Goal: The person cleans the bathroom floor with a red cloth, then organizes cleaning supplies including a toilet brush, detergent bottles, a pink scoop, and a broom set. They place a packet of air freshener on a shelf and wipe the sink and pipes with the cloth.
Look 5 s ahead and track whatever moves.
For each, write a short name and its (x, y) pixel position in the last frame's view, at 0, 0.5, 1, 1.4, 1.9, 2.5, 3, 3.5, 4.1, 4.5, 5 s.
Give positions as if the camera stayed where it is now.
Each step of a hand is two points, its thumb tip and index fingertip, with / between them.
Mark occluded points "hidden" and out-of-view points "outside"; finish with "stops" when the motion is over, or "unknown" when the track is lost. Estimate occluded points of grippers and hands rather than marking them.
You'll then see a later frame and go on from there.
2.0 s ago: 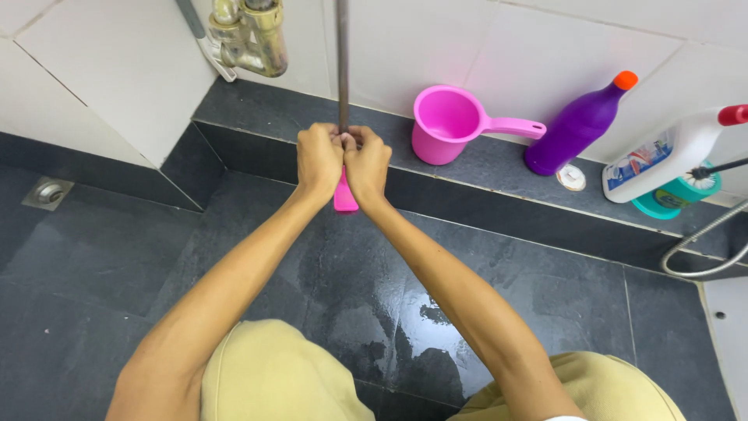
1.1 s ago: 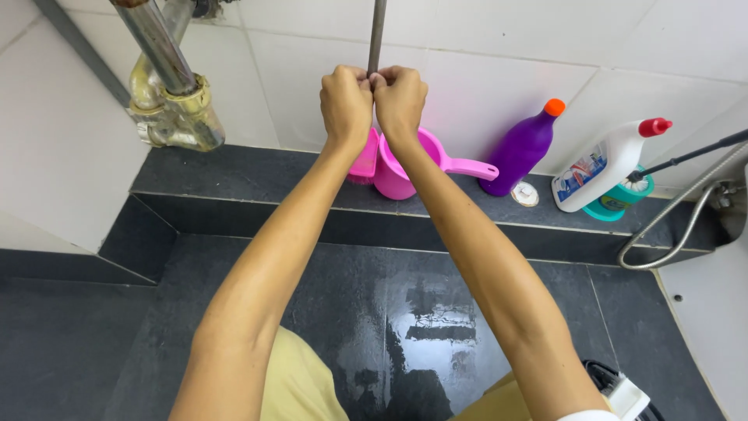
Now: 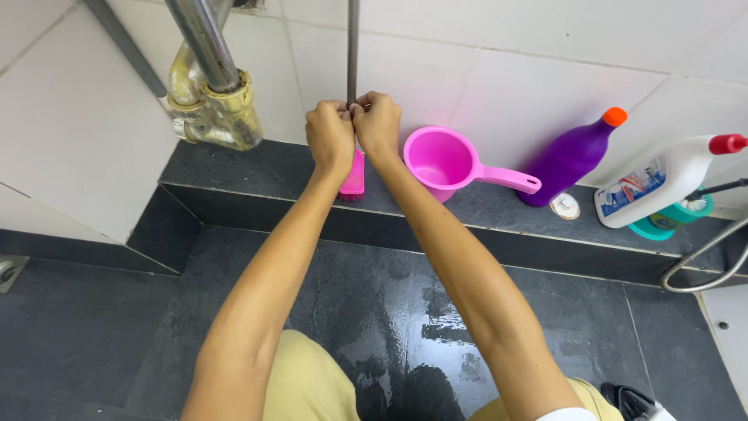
black corner rack with brushes: (633, 403) (633, 403) (633, 403) (633, 403) (633, 403) (633, 403) outside (657, 413) (598, 331) (506, 290) (368, 274)
left hand: (348, 108)/(349, 113) (340, 112)/(335, 109) (400, 104)/(394, 81) (644, 178)/(663, 163) outside (704, 378)/(699, 361) (661, 377)/(652, 370) (642, 359)/(640, 358) (570, 288)/(567, 287) (460, 266)/(459, 264) (303, 270)/(301, 272)
right hand: (356, 104)/(358, 104) (350, 109)/(358, 103) (408, 95)/(408, 90) (656, 170)/(652, 162) outside outside outside outside (680, 369)/(680, 358) (581, 310)/(575, 296) (431, 277)/(428, 266)

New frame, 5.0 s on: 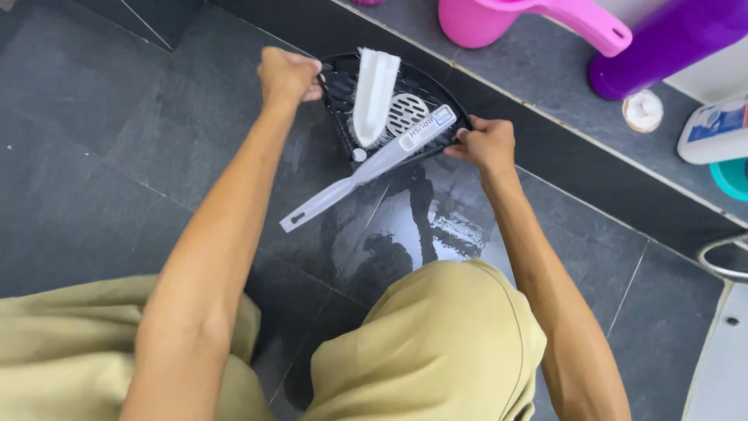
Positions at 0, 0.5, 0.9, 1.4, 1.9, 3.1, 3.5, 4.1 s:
black corner rack with brushes: (388, 108) (317, 19) outside outside outside outside outside outside
left hand: (315, 63)/(311, 65) outside outside outside outside outside outside (436, 9)/(425, 3)
right hand: (459, 132)/(460, 122) (389, 25)/(386, 25) outside outside outside outside outside (621, 13)/(619, 14)

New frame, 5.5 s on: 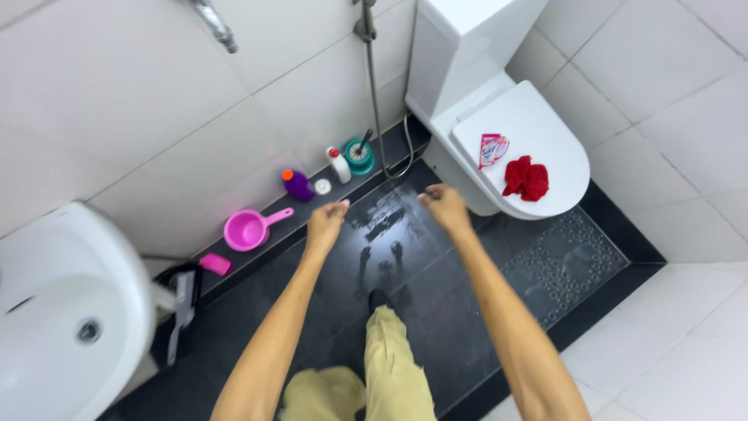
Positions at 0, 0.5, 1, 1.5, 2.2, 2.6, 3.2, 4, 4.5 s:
pink and white Surf packet: (492, 150) (492, 150) (492, 150) (492, 150) (492, 150) (492, 150) (490, 158) (471, 128) (392, 165)
left hand: (347, 200)/(345, 203) (347, 145)/(339, 141) (325, 71)/(323, 64) (398, 80)/(399, 72) (476, 136)/(480, 127) (483, 122)/(483, 116) (499, 108)/(494, 121) (484, 95)/(501, 108) (391, 154)/(409, 157)
right hand: (419, 193)/(431, 185) (478, 156)/(486, 143) (517, 143)/(523, 134) (582, 151)/(588, 152) (586, 128)/(579, 132) (550, 128)/(545, 134) (531, 117)/(515, 133) (502, 79)/(510, 111) (399, 142)/(406, 157)

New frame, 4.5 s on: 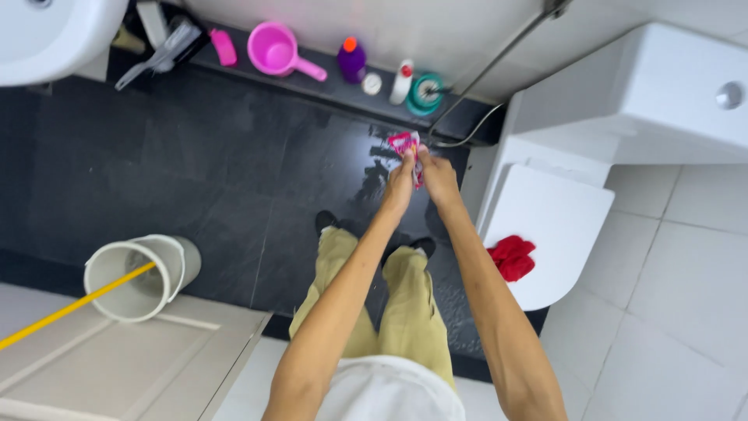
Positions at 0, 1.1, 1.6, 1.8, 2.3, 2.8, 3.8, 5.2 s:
pink and white Surf packet: (409, 153) (355, 140) (304, 141) (259, 128) (113, 29) hidden hidden outside
left hand: (404, 156)/(420, 170) (342, 149)/(323, 132) (273, 157)/(263, 147) (215, 137)/(206, 129) outside outside outside outside
right hand: (421, 153)/(417, 168) (351, 146)/(343, 127) (289, 148)/(284, 122) (238, 126)/(239, 106) (15, 10)/(31, 9) outside outside outside

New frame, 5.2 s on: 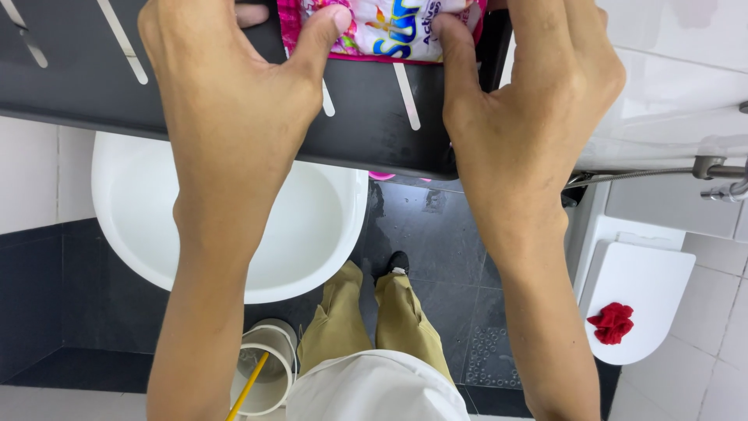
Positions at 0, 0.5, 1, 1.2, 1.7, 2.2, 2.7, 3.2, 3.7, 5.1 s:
pink and white Surf packet: (383, 26) (362, 57) hidden hidden hidden hidden hidden hidden hidden hidden
left hand: (328, 38)/outside (322, 89)/(280, 47) (519, 232)/(554, 200) (616, 294)/(683, 274) (693, 379)/(727, 351) outside outside outside outside (716, 340)/(718, 333)
right hand: (460, 48)/outside (490, 77)/(512, 33) (606, 230)/(641, 209) (703, 303)/outside outside outside outside outside outside (742, 354)/outside

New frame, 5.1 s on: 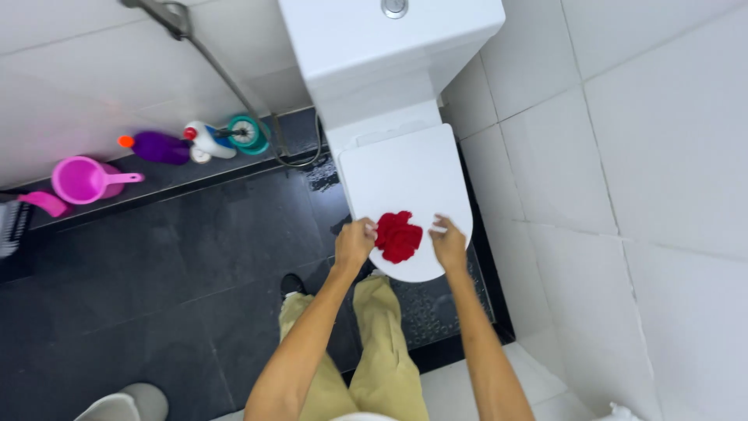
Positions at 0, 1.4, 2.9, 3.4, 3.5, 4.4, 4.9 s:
red cloth: (397, 236) (342, 231) (282, 190) (243, 194) (223, 196) outside outside
left hand: (370, 236)/(375, 228) (300, 200)/(304, 188) (242, 191)/(241, 164) (167, 198)/(156, 180) (138, 211)/(129, 194) outside outside
right hand: (431, 233)/(437, 217) (401, 243)/(404, 217) (309, 199)/(315, 174) (312, 157)/(320, 136) (299, 151)/(292, 128) (15, 217)/(2, 225) outside

